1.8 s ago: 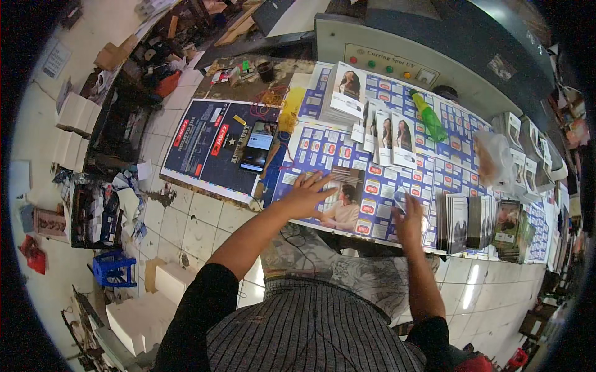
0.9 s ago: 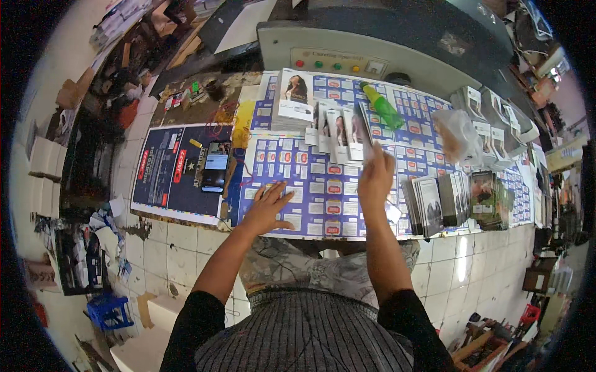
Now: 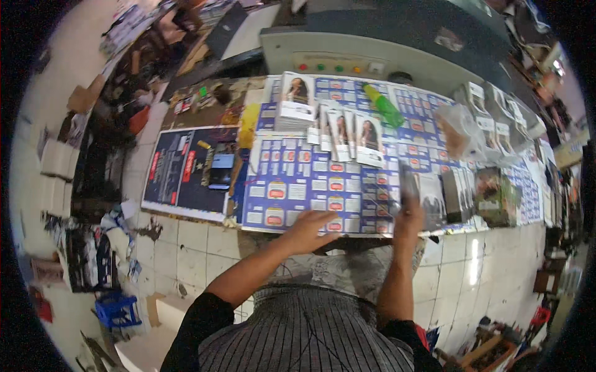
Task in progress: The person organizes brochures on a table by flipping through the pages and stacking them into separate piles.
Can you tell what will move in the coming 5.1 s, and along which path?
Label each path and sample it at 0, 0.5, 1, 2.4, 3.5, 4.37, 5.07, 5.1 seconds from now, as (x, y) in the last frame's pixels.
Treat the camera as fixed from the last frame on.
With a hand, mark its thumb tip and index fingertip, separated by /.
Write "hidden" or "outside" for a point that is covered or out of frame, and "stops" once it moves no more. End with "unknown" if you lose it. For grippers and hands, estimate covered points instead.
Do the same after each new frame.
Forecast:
folded earbud brochure: (409, 189) (430, 185) (304, 202) (316, 203) (299, 203) (298, 203) (318, 197) (319, 196)
left hand: (331, 233)/(331, 211) (314, 229)/(314, 212) (289, 200)/(296, 200) (301, 197)/(297, 179) (286, 207)/(286, 189) (289, 214)/(286, 187) (298, 202)/(287, 180) (294, 196)/(279, 176)
right hand: (406, 206)/(409, 191) (419, 201)/(422, 191) (356, 210)/(370, 191) (342, 202)/(346, 192) (301, 212)/(305, 186) (299, 215)/(303, 187) (340, 205)/(337, 195) (343, 205)/(339, 193)

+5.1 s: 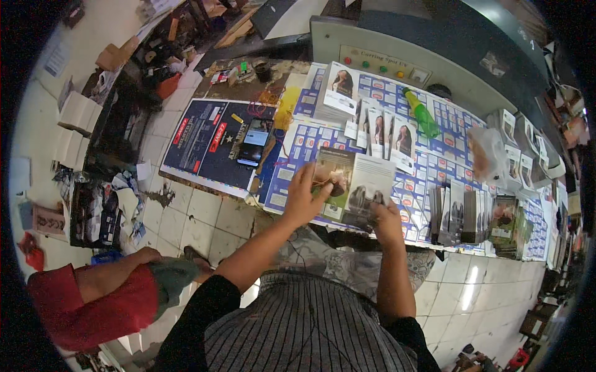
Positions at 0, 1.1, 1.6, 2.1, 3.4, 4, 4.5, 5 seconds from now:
folded earbud brochure: (353, 190) (414, 194) (347, 214) (378, 211) (348, 201) (336, 196) stops
left hand: (324, 185)/(313, 163) (346, 191)/(339, 176) (336, 204)/(344, 180) (323, 222)/(346, 203) (338, 221)/(343, 199) (325, 214)/(334, 193) (327, 207)/(331, 187) (324, 208)/(330, 187)
right hand: (370, 204)/(368, 192) (431, 213)/(431, 202) (354, 242)/(340, 226) (391, 219)/(390, 205) (394, 208)/(391, 201) (347, 209)/(352, 190) (346, 204)/(365, 181) (338, 209)/(341, 192)

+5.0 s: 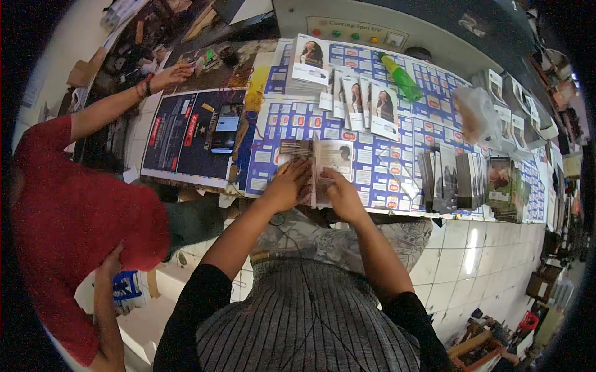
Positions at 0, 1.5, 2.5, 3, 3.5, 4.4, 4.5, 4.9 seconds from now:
folded earbud brochure: (316, 172) (308, 147) (294, 144) (316, 162) (320, 155) (318, 179) (316, 175) (316, 170)
left hand: (308, 186)/(312, 163) (301, 165)/(299, 145) (270, 137)/(299, 137) (304, 158)/(319, 159) (301, 153)/(318, 155) (289, 172)/(277, 141) (276, 163)/(262, 136) (263, 160)/(262, 139)
right hand: (323, 185)/(324, 167) (320, 168)/(326, 142) (299, 204)/(290, 162) (302, 211)/(303, 189) (297, 211)/(297, 191) (350, 176)/(342, 173) (363, 172)/(355, 169) (373, 169)/(365, 161)

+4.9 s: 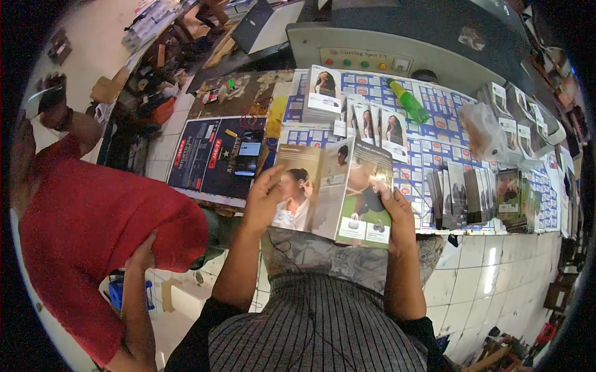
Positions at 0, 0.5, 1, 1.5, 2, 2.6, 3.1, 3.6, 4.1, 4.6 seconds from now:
folded earbud brochure: (332, 192) (330, 185) (336, 193) (320, 185) (316, 173) (318, 183) (317, 183) (327, 180) (326, 189) (330, 176)
left hand: (284, 182)/(283, 163) (285, 191)/(288, 173) (307, 201)/(303, 176) (317, 222)/(320, 190) (288, 190)/(296, 181) (296, 207)/(304, 191) (293, 201)/(298, 190) (294, 201)/(302, 189) (306, 201)/(315, 196) (338, 212)/(345, 194)
right hand: (383, 189)/(376, 182) (376, 190)/(377, 173) (330, 242)/(335, 194) (342, 190)/(333, 178) (313, 221)/(326, 186) (267, 220)/(278, 179) (286, 207)/(299, 161) (276, 225)/(286, 182) (307, 215)/(322, 176) (383, 205)/(367, 189)

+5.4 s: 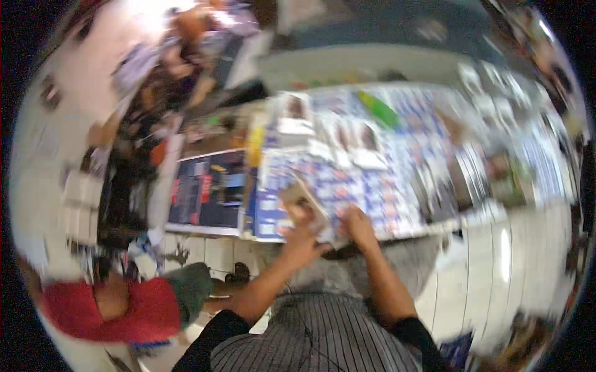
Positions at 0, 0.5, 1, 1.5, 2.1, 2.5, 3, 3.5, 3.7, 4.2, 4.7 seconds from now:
folded earbud brochure: (305, 205) (315, 210) (321, 207) (321, 208) (352, 207) (341, 207) (326, 207) stops
left hand: (328, 247)/(324, 221) (327, 244)/(324, 223) (316, 228)/(298, 207) (327, 232)/(311, 219) (315, 230)/(312, 209) (323, 230)/(327, 215) (318, 221)/(322, 210) (320, 220)/(323, 206) (326, 216)/(326, 199) stops
right hand: (352, 204)/(345, 212) (333, 218)/(345, 203) (332, 229)/(340, 209) (342, 215)/(347, 204) (409, 213)/(411, 207) (378, 211)/(379, 201) (343, 214)/(350, 195) (335, 219)/(334, 199) (331, 215)/(330, 190) stops

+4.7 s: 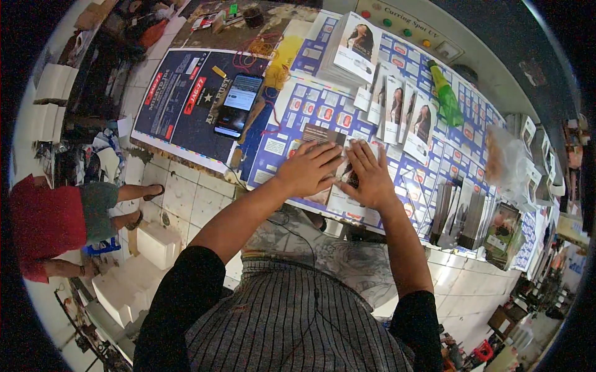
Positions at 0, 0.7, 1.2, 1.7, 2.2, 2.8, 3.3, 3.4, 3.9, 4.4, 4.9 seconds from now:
clear glass plate: (415, 200) (415, 200) (415, 200) (415, 200) (415, 200) (415, 200) (407, 194) (404, 191) (392, 174) (391, 181) (404, 198)
left hand: (334, 177)/(341, 155) (333, 187)/(343, 154) (330, 186)/(342, 151) (331, 186)/(340, 152) (331, 184)/(342, 152) (330, 187)/(342, 153) (322, 185)/(336, 147) (321, 185)/(336, 148) (321, 187)/(336, 148) (320, 185)/(346, 153) (332, 188)/(355, 154)
right hand: (338, 180)/(350, 145) (337, 192)/(351, 143) (335, 191)/(351, 142) (337, 192)/(350, 142) (334, 193)/(351, 141) (331, 197)/(352, 141) (402, 189)/(416, 177) (400, 190)/(412, 176) (387, 164)/(387, 141) (389, 177)/(379, 158) (396, 196)/(407, 176)

